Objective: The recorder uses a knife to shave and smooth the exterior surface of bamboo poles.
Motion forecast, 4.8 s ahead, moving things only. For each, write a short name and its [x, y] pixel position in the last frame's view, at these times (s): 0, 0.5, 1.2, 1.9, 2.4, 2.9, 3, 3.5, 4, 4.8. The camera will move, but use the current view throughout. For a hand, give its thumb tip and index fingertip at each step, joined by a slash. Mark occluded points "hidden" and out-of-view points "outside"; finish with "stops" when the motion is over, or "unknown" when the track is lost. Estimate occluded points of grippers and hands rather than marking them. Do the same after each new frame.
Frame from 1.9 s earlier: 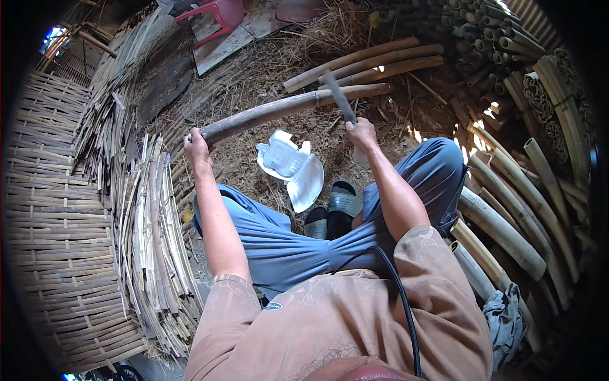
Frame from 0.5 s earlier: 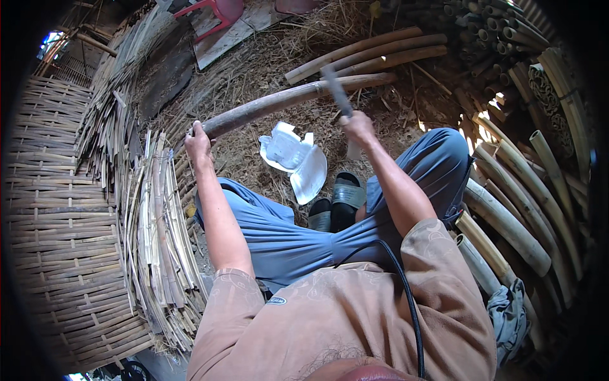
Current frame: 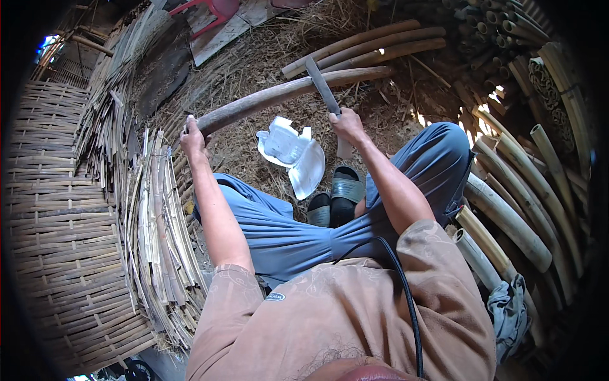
long-bladed knife: [326, 93] [327, 92] [313, 96] [349, 90] [323, 89] [312, 95] [325, 90] [346, 89] [336, 90] [332, 89]
right hand: [335, 115]/[340, 116] [340, 113]/[345, 114] [329, 118]/[331, 117] [347, 110]/[353, 111] [340, 113]/[345, 116] [333, 119]/[338, 121] [340, 114]/[345, 117] [344, 111]/[349, 114] [344, 113]/[348, 115] [337, 114]/[341, 116]

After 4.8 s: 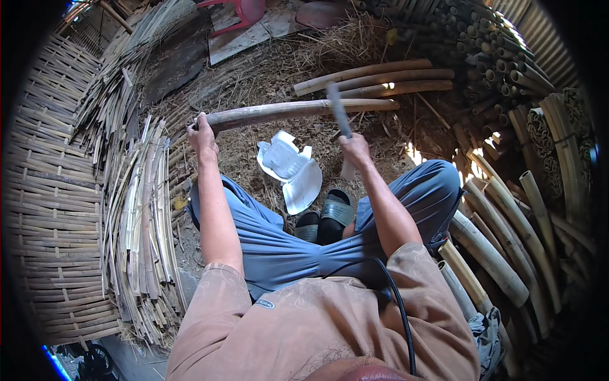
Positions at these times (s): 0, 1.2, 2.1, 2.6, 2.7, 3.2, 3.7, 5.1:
long-bladed knife: [340, 114] [346, 115] [290, 113] [306, 112] [328, 109] [356, 114] [355, 112] [283, 123]
left hand: [201, 112]/[198, 121] [203, 113]/[199, 125] [195, 112]/[197, 111] [195, 110]/[196, 110] [196, 111]/[197, 112] [198, 111]/[198, 111] [191, 125]/[197, 110] [186, 113]/[195, 104]
right hand: [341, 139]/[344, 142] [343, 137]/[346, 141] [315, 150]/[320, 145] [326, 149]/[332, 144] [330, 146]/[336, 141] [349, 144]/[354, 142] [350, 139]/[353, 138] [321, 154]/[320, 146]

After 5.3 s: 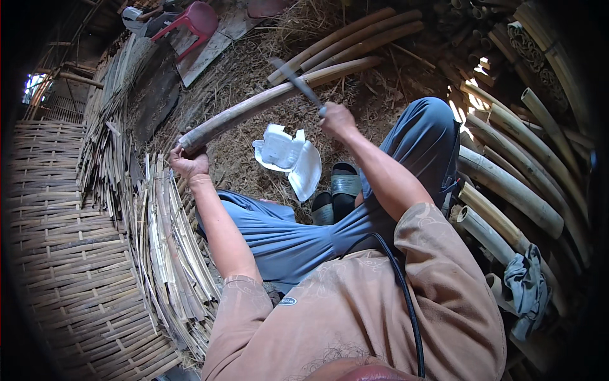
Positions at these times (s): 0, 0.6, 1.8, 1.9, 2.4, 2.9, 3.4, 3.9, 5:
bamboo pole: [272, 96] [271, 94] [271, 97] [272, 95] [272, 96] [268, 97] [267, 89] [147, 97] [163, 130]
long-bladed knife: [303, 88] [265, 108] [338, 82] [310, 83] [343, 81] [310, 82] [316, 78] [322, 61] [302, 83]
left hand: [176, 146]/[180, 133] [173, 136]/[181, 131] [180, 140]/[187, 132] [180, 138]/[187, 129] [182, 139]/[187, 129] [186, 138]/[190, 130] [208, 108]/[203, 112] [106, 83]/[93, 82] [153, 126]/[143, 139]
right hand: [324, 118]/[327, 113] [301, 129]/[305, 119] [336, 100]/[347, 108] [324, 109]/[335, 115] [340, 99]/[352, 104] [324, 102]/[330, 111] [326, 102]/[334, 106] [329, 92]/[334, 95] [320, 112]/[322, 100]

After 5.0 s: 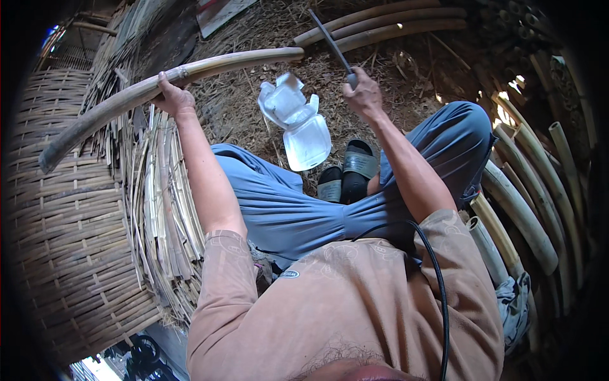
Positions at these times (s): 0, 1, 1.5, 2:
bamboo pole: [173, 78] [216, 93] [218, 86] [222, 92]
long-bladed knife: [335, 50] [314, 84] [316, 82] [306, 39]
left hand: [163, 73]/[149, 86] [169, 95]/[173, 109] [170, 97]/[170, 91] [151, 110]/[155, 104]
right hand: [348, 84]/[352, 71] [338, 114]/[341, 106] [337, 118]/[341, 107] [336, 77]/[340, 63]

